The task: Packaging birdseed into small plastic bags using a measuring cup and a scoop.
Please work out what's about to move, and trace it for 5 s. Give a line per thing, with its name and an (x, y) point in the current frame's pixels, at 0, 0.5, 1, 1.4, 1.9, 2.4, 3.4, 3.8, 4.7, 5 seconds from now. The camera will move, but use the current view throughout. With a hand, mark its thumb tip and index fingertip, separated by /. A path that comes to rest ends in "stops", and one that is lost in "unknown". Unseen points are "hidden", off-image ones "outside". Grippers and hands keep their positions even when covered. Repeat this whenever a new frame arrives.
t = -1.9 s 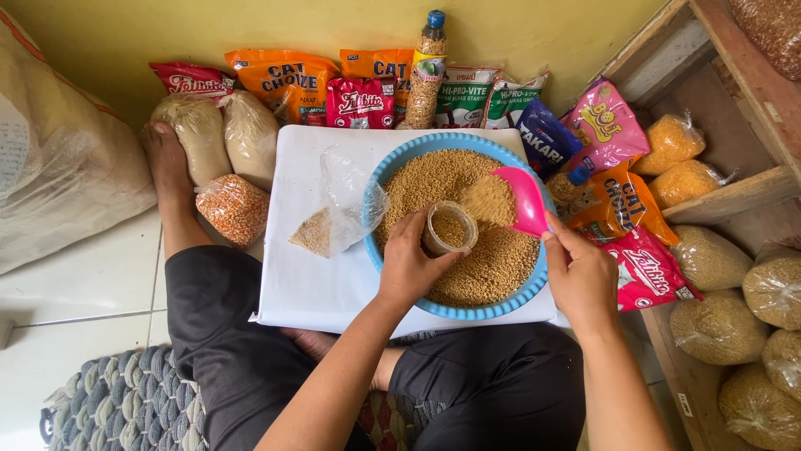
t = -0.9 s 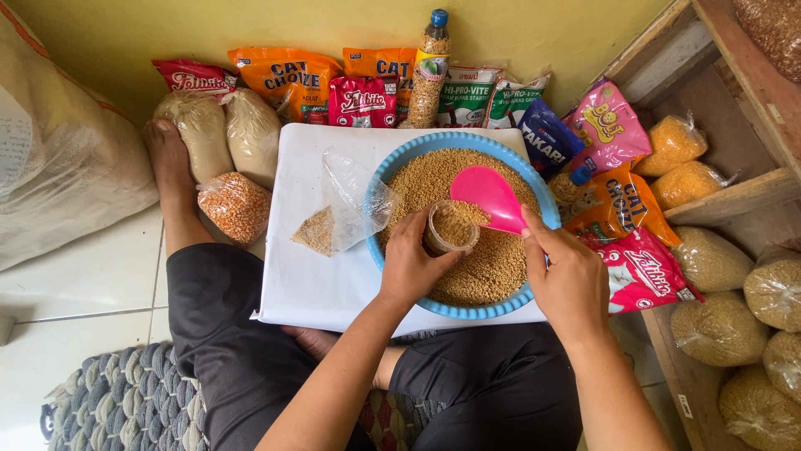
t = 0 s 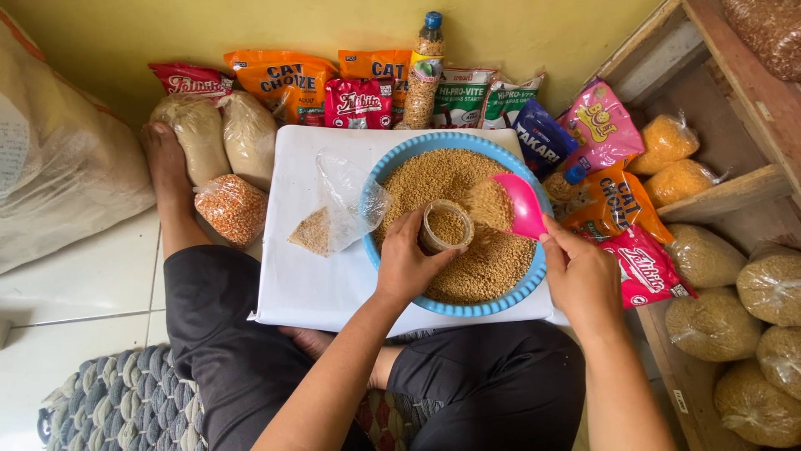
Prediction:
pink plastic scoop: (521, 208) (488, 211) (499, 195) (489, 224) (506, 203) (482, 212) (503, 203) (493, 202) (497, 206) (490, 221)
right hand: (549, 241)/(544, 219) (523, 246)/(516, 218) (531, 231)/(528, 206) (504, 243)/(499, 232) (535, 239)/(530, 214) (518, 244)/(510, 220) (536, 240)/(528, 216) (528, 236)/(522, 212) (532, 240)/(527, 214) (527, 258)/(523, 231)

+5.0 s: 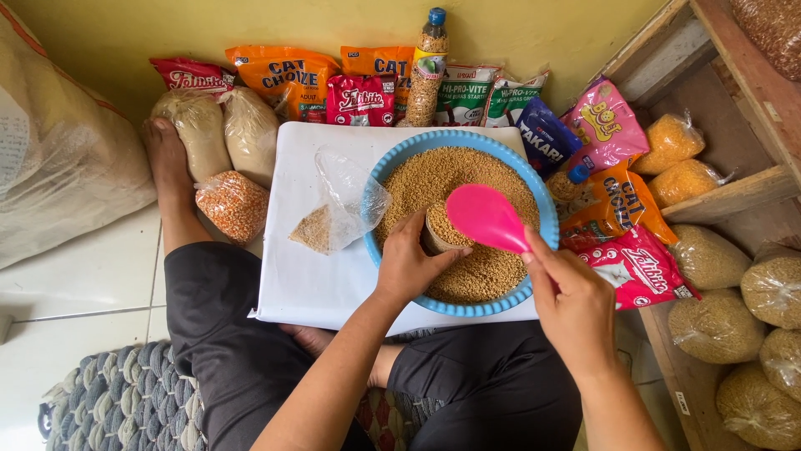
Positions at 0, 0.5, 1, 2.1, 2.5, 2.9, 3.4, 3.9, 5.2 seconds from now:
pink plastic scoop: (492, 220) (462, 221) (484, 213) (496, 226) (472, 208) (498, 221) (484, 242) (488, 237) (496, 238)
right hand: (530, 258)/(525, 230) (501, 257)/(493, 230) (522, 251)/(519, 224) (525, 260)/(528, 237) (508, 240)/(505, 215) (533, 252)/(526, 235) (532, 266)/(519, 253) (534, 267)/(515, 244) (510, 253)/(515, 241)

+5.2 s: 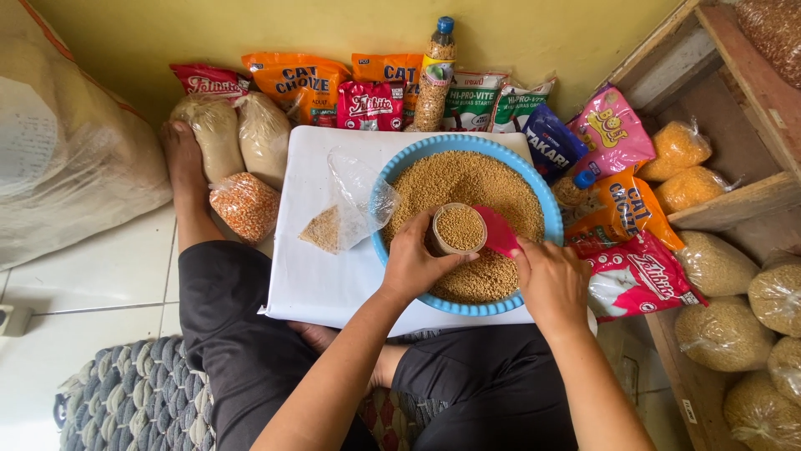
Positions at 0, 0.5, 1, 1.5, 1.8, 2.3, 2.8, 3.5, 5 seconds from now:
pink plastic scoop: (498, 234) (515, 290) (515, 290) (515, 290) (515, 290) (515, 290) (515, 290) (515, 290) (547, 206)
clear plastic measuring cup: (457, 232) (469, 237) (402, 186) (366, 203) (364, 190) (342, 188) (335, 182) (481, 199) (458, 227)
small open clear plastic bag with seed: (347, 208) (347, 208) (347, 208) (332, 236) (332, 235) (323, 234) (322, 230) (338, 212) (338, 212)
left hand: (473, 264)/(440, 215) (485, 276)/(459, 211) (357, 195)/(341, 178) (317, 219)/(344, 170) (316, 211)/(350, 166) (302, 199)/(327, 155) (297, 196)/(318, 154) (496, 245)/(445, 172) (476, 250)/(445, 211)
right hand: (515, 253)/(521, 242) (455, 269)/(483, 206) (380, 230)/(397, 146) (371, 241)/(366, 171) (362, 221)/(366, 155) (360, 207)/(333, 159) (357, 198)/(329, 144) (461, 231)/(484, 184) (557, 244)/(556, 226)

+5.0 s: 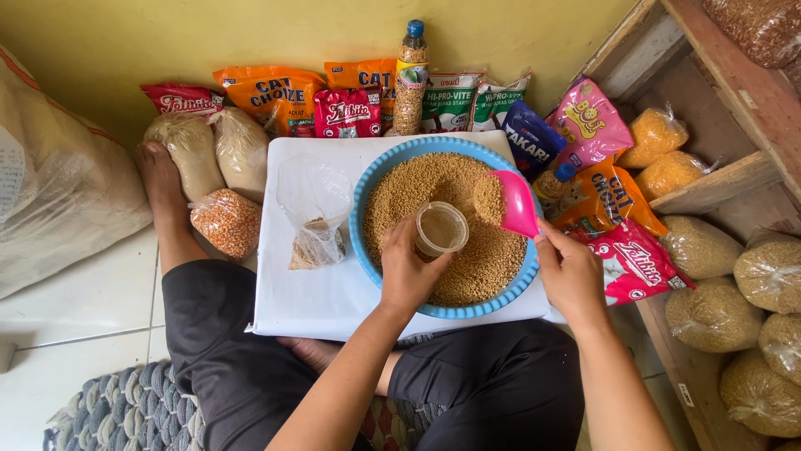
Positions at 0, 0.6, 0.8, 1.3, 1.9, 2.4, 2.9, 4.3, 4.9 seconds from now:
pink plastic scoop: (517, 207) (490, 210) (485, 210) (475, 206) (486, 221) (483, 214) (482, 209) (486, 212) (457, 215)
right hand: (538, 242)/(537, 224) (522, 244)/(514, 220) (521, 244)/(511, 220) (516, 241)/(507, 216) (511, 249)/(505, 233) (522, 248)/(515, 223) (522, 243)/(518, 219) (530, 249)/(522, 226) (510, 250)/(505, 224)

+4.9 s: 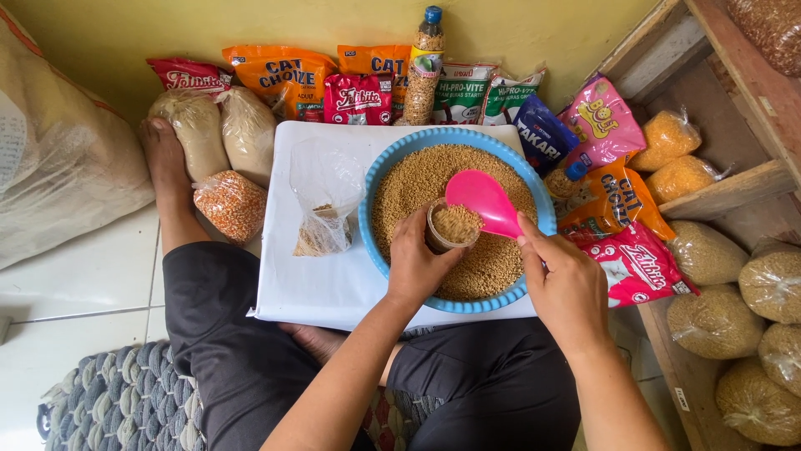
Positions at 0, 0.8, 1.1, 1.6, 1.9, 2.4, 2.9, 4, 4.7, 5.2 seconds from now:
pink plastic scoop: (488, 205) (524, 204) (521, 201) (492, 207) (491, 206) (488, 232) (517, 202) (516, 199) (512, 204) (482, 216)
right hand: (525, 244)/(521, 218) (551, 240)/(547, 221) (549, 240)/(545, 215) (525, 245)/(519, 220) (529, 244)/(522, 219) (507, 256)/(501, 248) (548, 245)/(543, 218) (541, 235)/(540, 219) (548, 249)/(545, 222) (518, 256)/(515, 231)

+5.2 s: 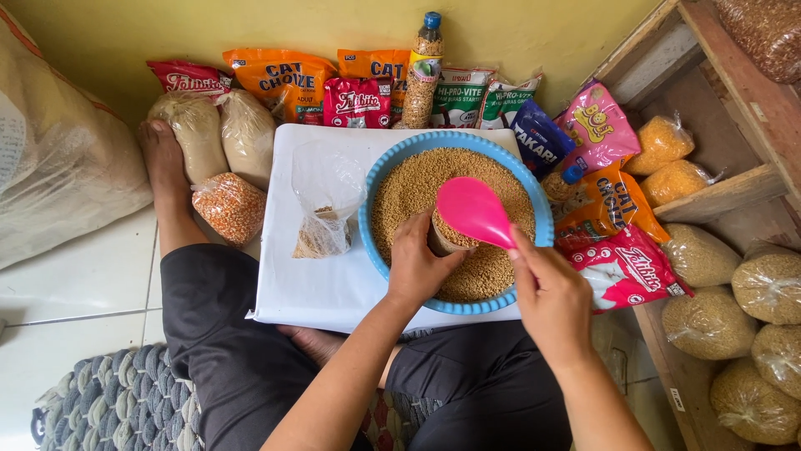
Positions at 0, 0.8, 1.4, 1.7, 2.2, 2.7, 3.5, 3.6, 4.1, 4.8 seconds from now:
pink plastic scoop: (479, 214) (495, 203) (489, 221) (501, 210) (514, 205) (498, 224) (497, 200) (478, 208) (466, 226) (512, 210)
right hand: (515, 254)/(511, 229) (524, 243)/(526, 217) (520, 261)/(518, 235) (525, 251)/(528, 227) (533, 248)/(539, 221) (524, 263)/(525, 241) (527, 244)/(527, 219) (509, 248)/(506, 226) (507, 258)/(492, 247) (548, 249)/(539, 229)

